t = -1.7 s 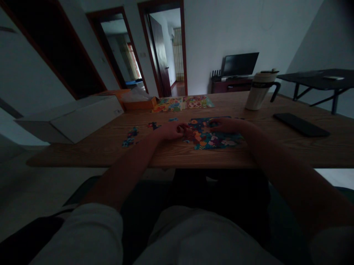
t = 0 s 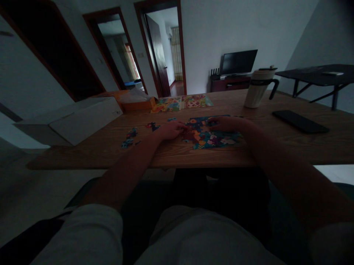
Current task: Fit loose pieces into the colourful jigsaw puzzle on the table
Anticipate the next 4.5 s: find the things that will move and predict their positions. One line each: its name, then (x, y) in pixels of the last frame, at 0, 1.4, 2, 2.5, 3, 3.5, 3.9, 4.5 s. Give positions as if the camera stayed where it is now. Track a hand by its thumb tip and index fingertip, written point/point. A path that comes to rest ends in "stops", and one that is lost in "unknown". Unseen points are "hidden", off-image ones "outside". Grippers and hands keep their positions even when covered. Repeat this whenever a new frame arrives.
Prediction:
red and blue puzzle piece: hidden hidden hidden (162, 131) (163, 130) (169, 131) (171, 132) (173, 131)
left hand: (183, 130)/(190, 130) (175, 129)/(177, 125) (183, 139)/(185, 131) (155, 126)/(156, 124) (163, 134)/(164, 126) (171, 137)/(171, 131) (174, 139)/(170, 135) (175, 126)/(174, 125)
right hand: (209, 129)/(207, 124) (203, 134)/(199, 128) (208, 118)/(207, 115) (212, 120)/(214, 119) (213, 124)/(213, 123) stops

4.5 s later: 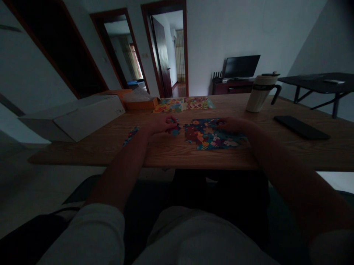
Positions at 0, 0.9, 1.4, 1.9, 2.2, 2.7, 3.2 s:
red and blue puzzle piece: (175, 132) (188, 146) stops
left hand: (177, 126)/(176, 125) (188, 144)/(191, 141) (191, 145)/(195, 141) (188, 152)/(192, 143) (190, 152)/(190, 142) (187, 153)/(192, 141) (189, 152)/(183, 143)

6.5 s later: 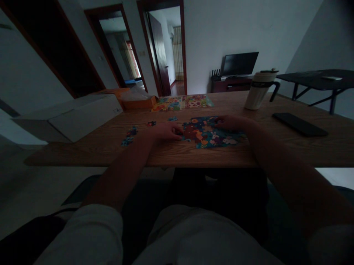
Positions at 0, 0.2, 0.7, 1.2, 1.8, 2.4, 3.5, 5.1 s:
dark blue puzzle piece: hidden hidden hidden (142, 143) (161, 147) (192, 132) (204, 125) hidden
left hand: (181, 140)/(182, 135) (179, 142)/(183, 135) (180, 136)/(182, 136) (137, 149)/(138, 140) (161, 157)/(158, 137) (194, 134)/(200, 138) (209, 129)/(209, 126) unknown

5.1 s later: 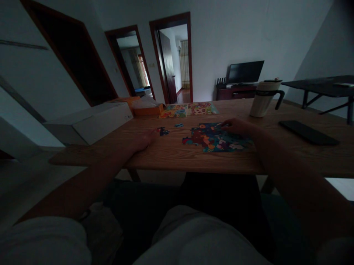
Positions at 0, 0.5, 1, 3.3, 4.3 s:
light blue patterned puzzle piece: (179, 126) (179, 126) hidden (184, 129) (185, 131)

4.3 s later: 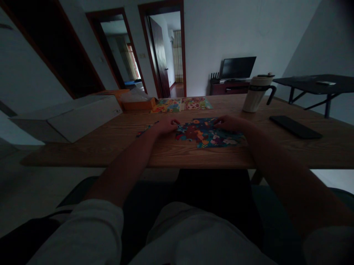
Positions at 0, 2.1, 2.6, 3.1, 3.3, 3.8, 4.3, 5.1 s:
light blue patterned puzzle piece: (179, 127) (179, 124) (179, 126) (179, 124) (179, 121) (191, 118) stops
left hand: (177, 128)/(179, 125) (181, 120)/(179, 110) (182, 123)/(184, 118) (179, 119)/(181, 116) (178, 116)/(180, 113) (191, 116)/(191, 114) (189, 119)/(191, 117) (186, 118)/(188, 113)

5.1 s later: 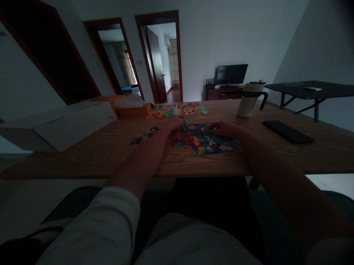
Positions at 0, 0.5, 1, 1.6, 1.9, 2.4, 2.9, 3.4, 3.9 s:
light blue patterned puzzle piece: (185, 124) (185, 126) (185, 126) (185, 126) (185, 126) (184, 127) (186, 127) (184, 124) (176, 129)
left hand: (183, 124)/(184, 118) (184, 126)/(185, 125) (184, 128)/(189, 127) (187, 129)/(189, 127) (187, 128)/(189, 124) (180, 128)/(186, 126) (189, 127)/(188, 125) (183, 120)/(184, 114) (176, 127)/(177, 125)

